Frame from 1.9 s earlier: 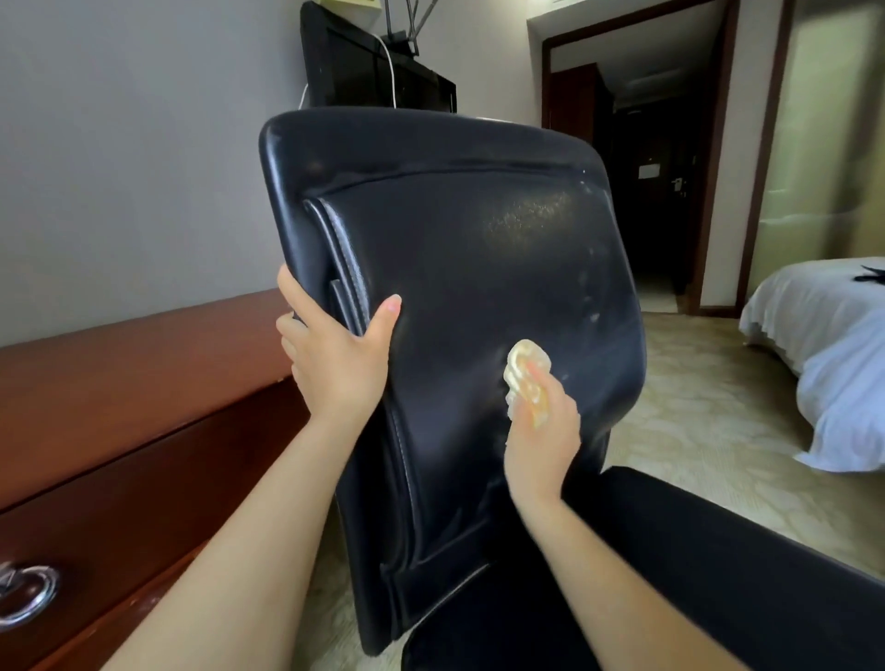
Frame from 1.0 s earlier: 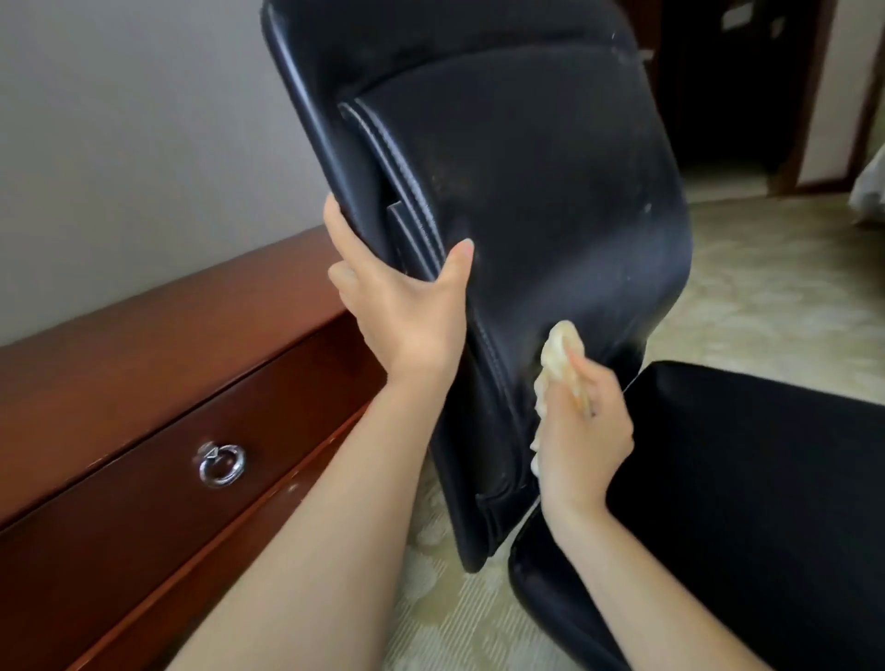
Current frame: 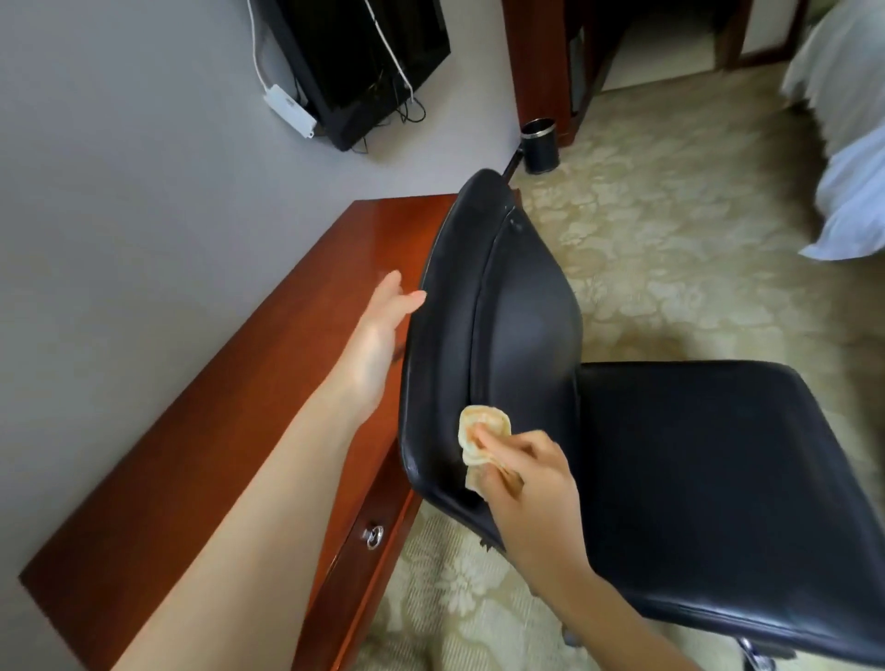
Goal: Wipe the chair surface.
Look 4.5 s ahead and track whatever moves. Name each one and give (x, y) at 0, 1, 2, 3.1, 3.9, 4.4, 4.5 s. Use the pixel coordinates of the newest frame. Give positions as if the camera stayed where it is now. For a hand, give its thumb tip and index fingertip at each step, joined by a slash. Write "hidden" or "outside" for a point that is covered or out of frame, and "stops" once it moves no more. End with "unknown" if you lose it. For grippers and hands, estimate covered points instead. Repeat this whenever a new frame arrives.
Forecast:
black leather office chair: (539, 387) (536, 335) (513, 329) (517, 335) (531, 345) stops
pale yellow cloth: (483, 436) (503, 248) (497, 236) (497, 226) (545, 264) (577, 393) (579, 417)
left hand: (436, 285)/(412, 269) (450, 197)/(440, 227) (452, 176)/(465, 179) (449, 180)/(460, 182) (510, 258)/(512, 210) (507, 261)/(506, 224) (508, 261)/(506, 223)
right hand: (482, 462)/(466, 427) (509, 257)/(501, 236) (498, 257)/(495, 225) (506, 255)/(493, 225) (555, 283)/(548, 260) (581, 390)/(570, 386) (581, 416)/(570, 408)

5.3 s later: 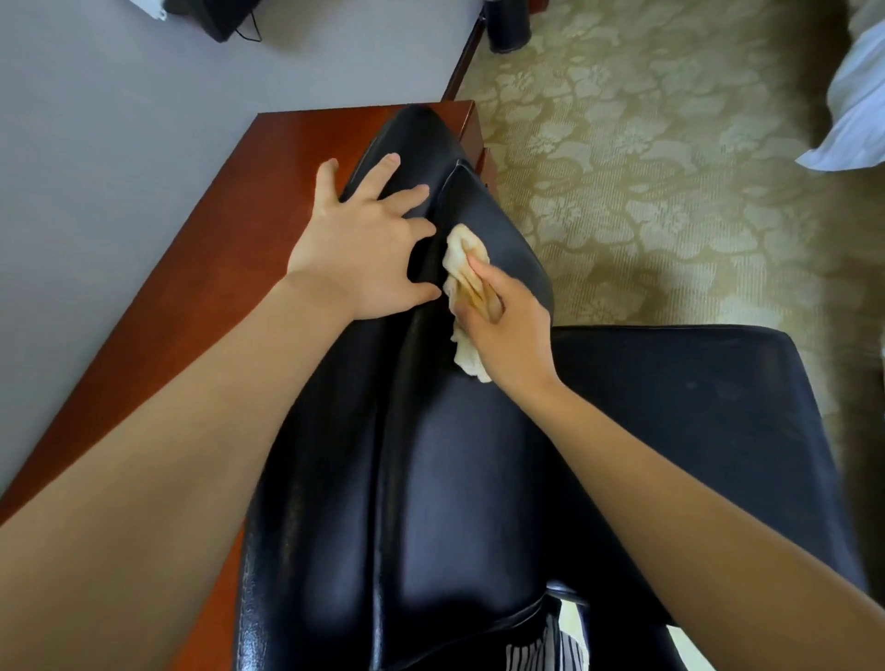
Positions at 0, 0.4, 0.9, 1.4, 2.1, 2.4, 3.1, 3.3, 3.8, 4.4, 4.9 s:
black leather office chair: (477, 443) (470, 427) (469, 396) (468, 379) (461, 377) (457, 397) (462, 413) (468, 402) (463, 374) (467, 369) (447, 397)
pale yellow cloth: (467, 284) (501, 353) (548, 362) (501, 211) (548, 328) (546, 384) (556, 535) (546, 470) (551, 346) (547, 300) (547, 442)
left hand: (444, 286)/(435, 223) (485, 285)/(492, 210) (501, 275)/(503, 198) (496, 254)/(502, 171) (500, 263)/(502, 197) (524, 287)/(516, 224) (540, 328)/(539, 288) (532, 297)/(538, 258) (522, 271)/(534, 236) (550, 291)/(559, 245) (541, 413)/(552, 376)
right hand: (465, 302)/(467, 258) (502, 375)/(501, 322) (548, 362)/(537, 351) (499, 232)/(484, 190) (546, 337)/(552, 310) (546, 385)/(542, 373) (543, 503)/(551, 514) (544, 444)/(543, 454) (560, 326)/(548, 326) (550, 319)/(550, 292) (548, 451)/(544, 425)

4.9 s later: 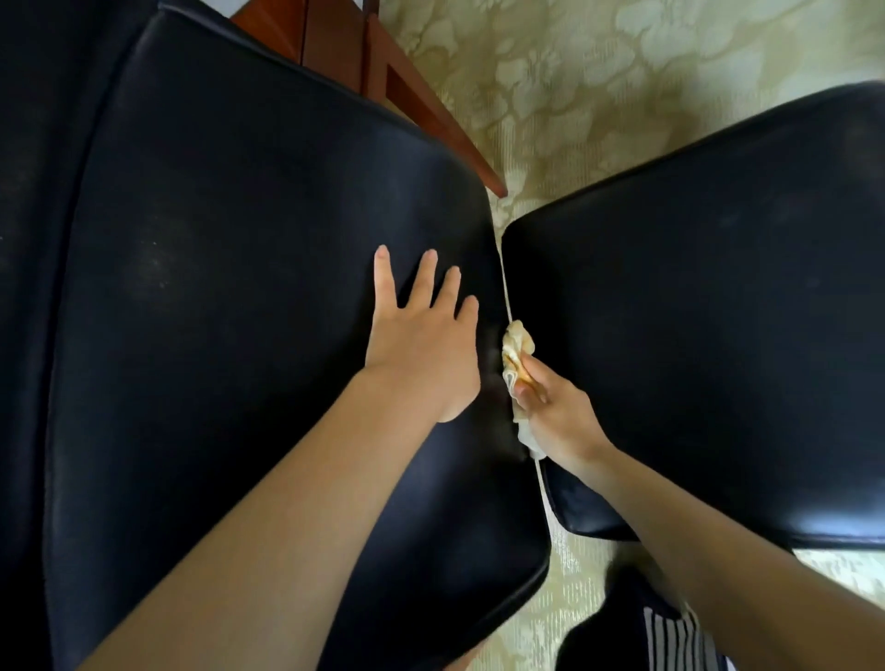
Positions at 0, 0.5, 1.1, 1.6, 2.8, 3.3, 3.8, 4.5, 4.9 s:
black leather office chair: (318, 360) (333, 393) (295, 438) (280, 370) outside hidden hidden hidden hidden
pale yellow cloth: (519, 367) (549, 469) (474, 403) (493, 323) outside outside hidden hidden hidden
left hand: (465, 338)/(477, 278) (483, 419)/(494, 365) (468, 482)/(479, 401) (431, 417)/(434, 352) outside unknown
right hand: (518, 379)/(512, 345) (549, 495)/(543, 467) (471, 416)/(453, 407) (492, 343)/(493, 304) outside outside unknown

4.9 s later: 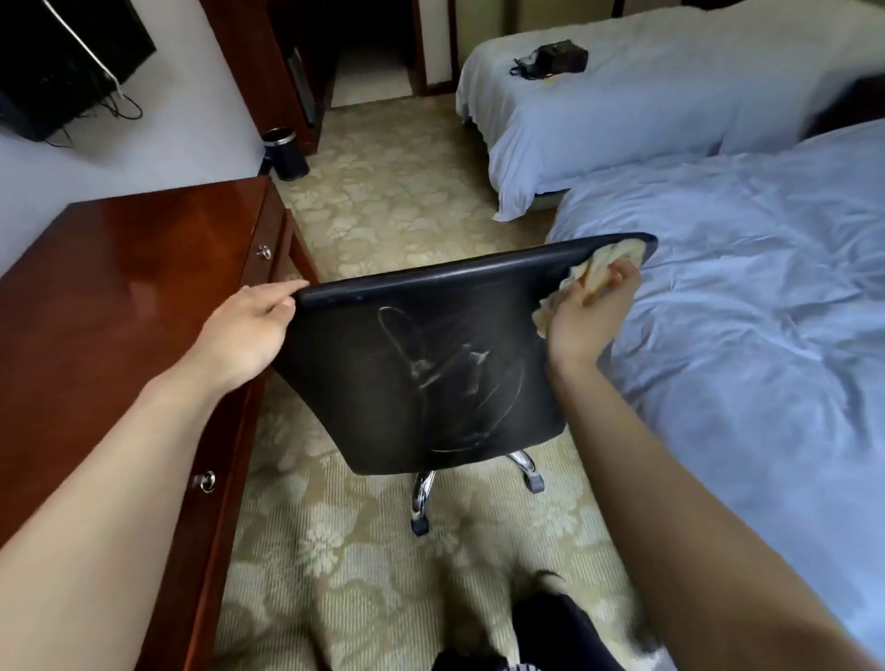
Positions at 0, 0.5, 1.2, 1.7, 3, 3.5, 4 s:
black leather office chair: (449, 367) (474, 347) (519, 324) (557, 319) (554, 331) (522, 347) (581, 288)
pale yellow cloth: (592, 277) (399, 302) (586, 250) (481, 342) (478, 318) (555, 254) (546, 292)
left hand: (290, 292)/(311, 277) (333, 310)/(367, 284) (440, 280)/(474, 271) (479, 253)/(515, 268) (447, 292)/(475, 296) (455, 311)/(463, 289) (582, 198)/(575, 192)
right hand: (574, 289)/(603, 267) (391, 341)/(389, 303) (566, 266)/(597, 237) (450, 376)/(467, 333) (454, 359)/(461, 316) (542, 274)/(556, 238) (529, 292)/(547, 272)

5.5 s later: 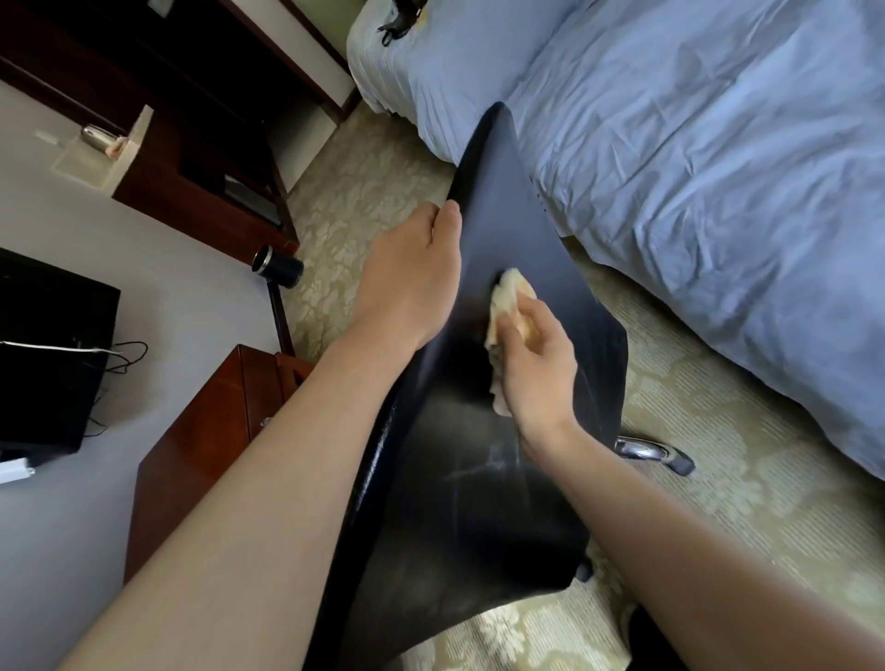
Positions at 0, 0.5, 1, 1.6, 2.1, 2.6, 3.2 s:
black leather office chair: (484, 408) (475, 456) (428, 590) (397, 654) (412, 634) (411, 649) (401, 598)
pale yellow cloth: (507, 321) (492, 347) (483, 540) (485, 486) (427, 610) (442, 591) (423, 562)
left hand: (445, 198)/(455, 251) (454, 268)/(432, 231) (302, 595)/(351, 615) (283, 624)/outside (296, 611)/(344, 619) (305, 605)/(330, 653) (305, 615)/(334, 559)
right hand: (500, 309)/(500, 289) (487, 350)/(495, 314) (480, 520)/(491, 485) (480, 479)/(488, 436) (421, 610)/(432, 561) (438, 603)/(444, 557) (419, 563)/(424, 529)

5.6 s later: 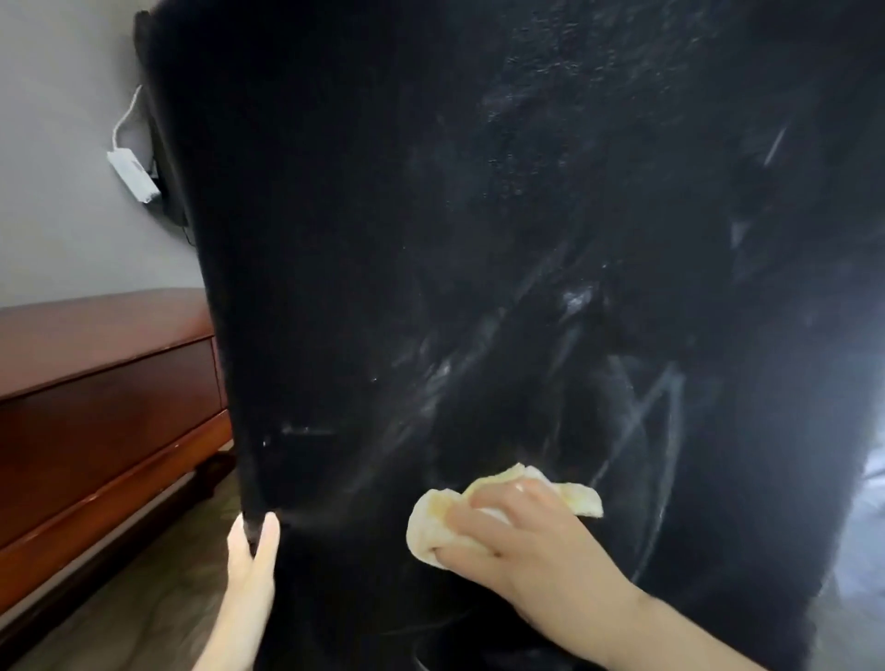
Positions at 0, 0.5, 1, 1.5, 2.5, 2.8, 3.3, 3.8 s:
black leather office chair: (539, 332) (529, 352) (547, 336) (583, 316) (532, 363) (529, 366) (535, 323) (547, 363)
pale yellow cloth: (463, 515) (557, 270) (453, 414) (389, 253) (283, 397) (293, 597) (445, 373) (427, 514)
left hand: (246, 517)/(238, 509) (304, 523)/(255, 512) (329, 531)/(301, 516) (243, 271)/(279, 310) (256, 280)/(287, 307) (242, 274)/(270, 296) (241, 278)/(279, 300) (239, 279)/(285, 303)
right hand: (506, 525)/(454, 542) (622, 287)/(565, 274) (521, 440)/(439, 421) (449, 296)/(403, 267) (338, 422)/(301, 398) (326, 612)/(318, 614) (514, 359)/(469, 353) (473, 525)/(438, 535)

